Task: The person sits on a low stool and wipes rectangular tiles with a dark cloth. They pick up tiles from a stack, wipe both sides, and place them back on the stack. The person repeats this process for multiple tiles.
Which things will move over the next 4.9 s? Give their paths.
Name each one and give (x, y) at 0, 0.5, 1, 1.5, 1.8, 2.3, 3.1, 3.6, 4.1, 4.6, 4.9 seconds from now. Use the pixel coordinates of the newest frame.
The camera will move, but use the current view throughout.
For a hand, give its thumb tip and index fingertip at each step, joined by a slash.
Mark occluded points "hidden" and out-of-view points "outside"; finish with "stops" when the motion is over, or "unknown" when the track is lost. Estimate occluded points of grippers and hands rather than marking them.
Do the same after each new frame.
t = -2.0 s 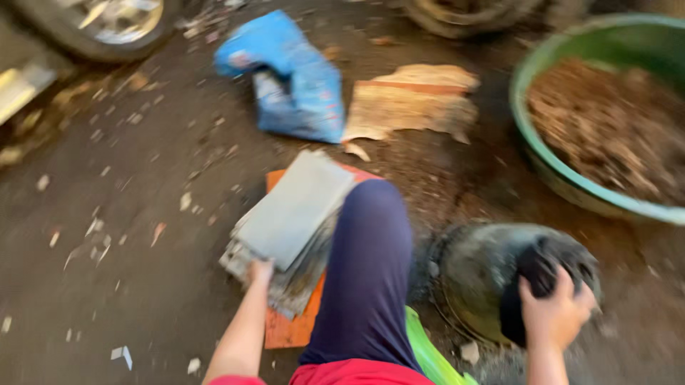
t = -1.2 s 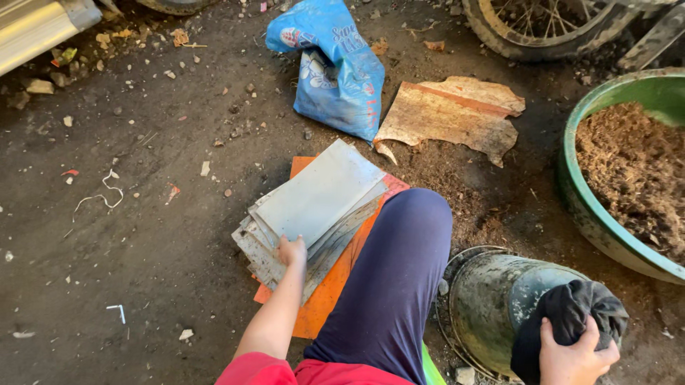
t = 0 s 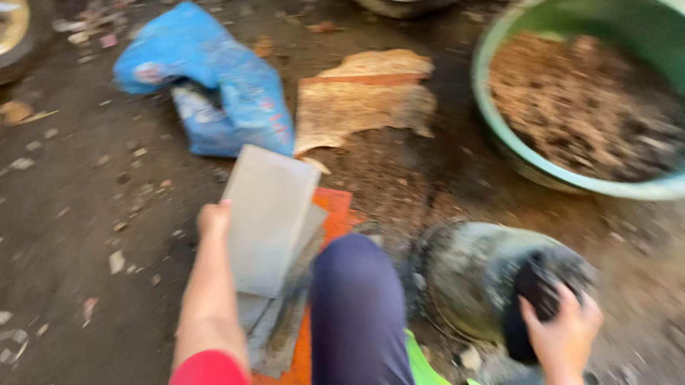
dark cloth: (544, 294) outside outside (590, 271) (458, 261) (672, 334) (642, 247) (507, 248) outside outside outside
gray rectangular tile: (268, 220) (323, 53) (540, 267) (503, 264) (539, 259) (512, 275) (502, 270) (541, 285) (511, 272) (514, 273) (517, 272)
left hand: (230, 191)/(223, 205) (265, 20)/(257, 18) (567, 225)/(554, 209) (432, 252)/(424, 255) (438, 266)/(441, 262) (432, 255)/(430, 258) (446, 242)/(442, 243) (459, 235)/(455, 236) (495, 345)/(473, 353) (498, 243)/(475, 225) (493, 273)/(469, 267)
right hand: (529, 299)/(563, 284) (673, 327)/outside outside (569, 281)/(608, 266) (449, 290)/(448, 261) (646, 334)/(684, 324) (619, 264)/(635, 241) (511, 276)/(502, 248) outside outside outside

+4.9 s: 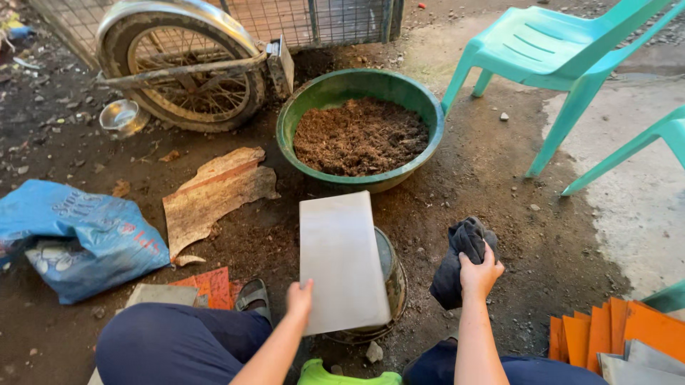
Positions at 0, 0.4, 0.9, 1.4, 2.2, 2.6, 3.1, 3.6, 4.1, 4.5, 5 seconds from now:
dark cloth: (460, 259) (476, 259) (368, 234) (394, 210) (411, 249) (375, 215) (449, 255) (282, 180) (488, 219) (424, 274) (467, 144)
gray rectangular tile: (341, 262) (361, 249) (358, 273) (345, 282) (343, 279) (344, 281) (344, 267) (381, 241) (348, 244) (338, 244) (405, 203)
left hand: (322, 270)/(312, 277) (334, 262)/(321, 249) (309, 283)/(308, 284) (300, 277)/(301, 277) (292, 270)/(294, 275) (287, 268)/(292, 270) (284, 256)/(287, 256) (296, 243)/(299, 238) (284, 238)/(286, 236) (273, 237)/(276, 234) (349, 239)/(354, 243)
right hand: (458, 247)/(487, 233) (473, 251)/(503, 237) (371, 250)/(368, 225) (393, 221)/(388, 205) (411, 272)/(409, 253) (376, 252)/(366, 232) (447, 248)/(452, 227) (299, 220)/(292, 188) (485, 205)/(501, 189) (431, 245)/(431, 229) (469, 155)/(466, 127)

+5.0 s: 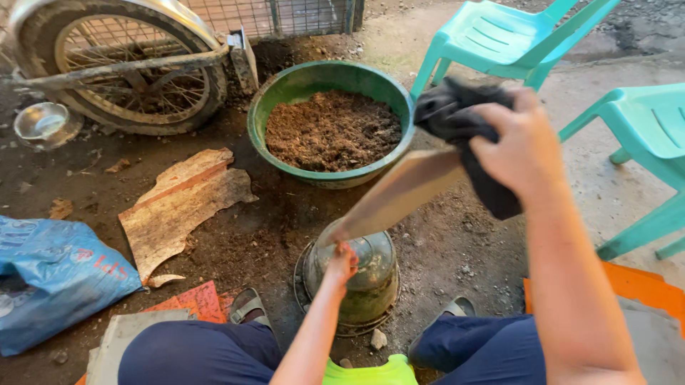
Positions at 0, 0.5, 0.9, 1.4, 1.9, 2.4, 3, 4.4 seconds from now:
dark cloth: (471, 134) (407, 134) (498, 139) (417, 261) (438, 250) (427, 219) (357, 231) (452, 227)
gray rectangular tile: (398, 194) (407, 195) (404, 191) (404, 195) (367, 257) (357, 262) (346, 264) (341, 257)
left hand: (348, 234)/(351, 238) (396, 186)/(389, 155) (396, 159)/(392, 158) (393, 168)/(384, 162) (307, 265)/(314, 260) (298, 280)/(300, 288) (297, 279)/(300, 278) (308, 289)/(300, 289)
right hand: (473, 144)/(469, 118) (410, 149)/(406, 124) (505, 125)/(521, 108) (418, 243)/(422, 229) (443, 236)/(458, 225) (428, 221)/(431, 202) (364, 250)/(359, 234) (453, 214)/(450, 201)

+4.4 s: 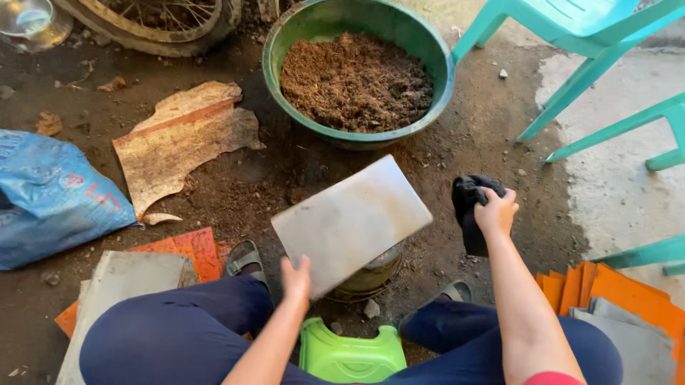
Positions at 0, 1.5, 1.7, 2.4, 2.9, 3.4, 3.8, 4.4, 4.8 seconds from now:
dark cloth: (473, 210) (373, 184) (309, 223) (400, 176) (408, 219) (464, 218) (322, 211) (485, 186) (308, 170)
gray rectangular tile: (352, 225) (356, 237) (367, 236) (347, 239) (345, 240) (354, 236) (360, 233) (368, 214) (397, 214)
left hand: (311, 251)/(303, 249) (292, 219)/(286, 230) (284, 233)/(280, 237) (291, 231)/(286, 245) (286, 234)/(279, 247) (245, 214)/(239, 220) (295, 240)/(290, 232) (301, 186)/(302, 178) (289, 201)/(286, 199)
right hand: (478, 197)/(478, 182) (370, 207)/(365, 196) (310, 238)/(299, 227) (396, 203)/(392, 191) (410, 242)/(409, 222) (457, 216)/(466, 194) (347, 241)/(330, 224) (490, 177)/(514, 151) (333, 210)/(322, 174)

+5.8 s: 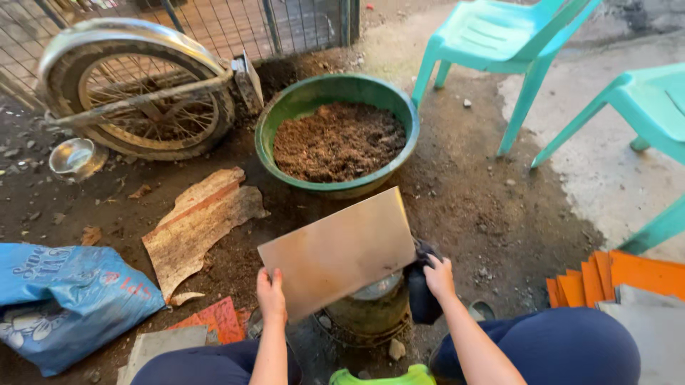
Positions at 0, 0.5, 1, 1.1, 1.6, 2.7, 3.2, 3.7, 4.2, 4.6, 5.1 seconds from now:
dark cloth: (423, 282) (405, 228) (402, 236) (390, 236) (370, 267) (370, 267) (370, 267) (352, 255) (355, 258) (353, 255) (446, 230)
gray rectangular tile: (340, 252) (334, 259) (295, 257) (238, 247) (356, 222) hidden hidden hidden hidden hidden hidden
gray rectangular tile: (167, 344) (167, 344) (167, 344) (167, 344) (167, 344) (167, 344) outside outside outside outside (53, 238)
left hand: (277, 258)/(276, 254) (287, 272)/(288, 276) (242, 267)/(237, 265) (191, 278)/(175, 277) (272, 242)/(260, 228) outside outside outside outside outside outside
right hand: (420, 256)/(422, 238) (409, 250)/(406, 230) (397, 242)/(397, 220) (390, 235)/(392, 212) (426, 243)/(404, 227) unknown

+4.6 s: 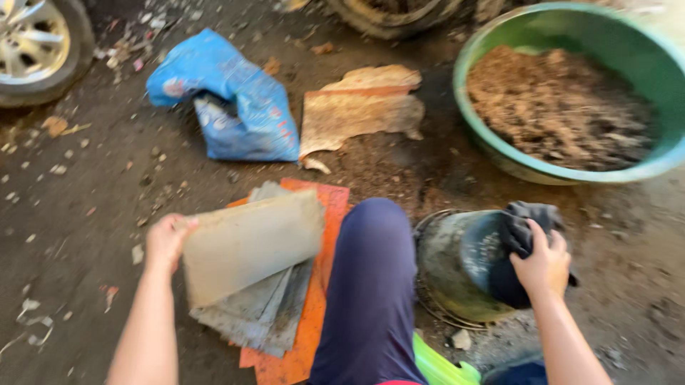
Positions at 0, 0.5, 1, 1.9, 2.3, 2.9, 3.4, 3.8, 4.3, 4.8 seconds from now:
dark cloth: (527, 251) outside outside (684, 299) (511, 199) (672, 231) (593, 265) outside outside outside
gray rectangular tile: (253, 244) (379, 83) (513, 265) (504, 262) (512, 263) (514, 261) (509, 260) (510, 261) (509, 272) (505, 272)
left hand: (203, 214)/(196, 215) outside (440, 178)/(433, 184) (429, 229)/(428, 230) (430, 225)/(432, 228) (441, 223)/(442, 225) (436, 222)/(428, 224) (436, 251)/(430, 260) (527, 257)/(530, 235) (497, 238)/(499, 164)
right hand: (513, 254)/(533, 220) (648, 289)/outside outside (661, 287)/(665, 275) (487, 219)/(473, 201) (638, 237)/(633, 216) (544, 288)/(541, 266) (679, 353)/outside (665, 330)/outside (664, 330)/outside

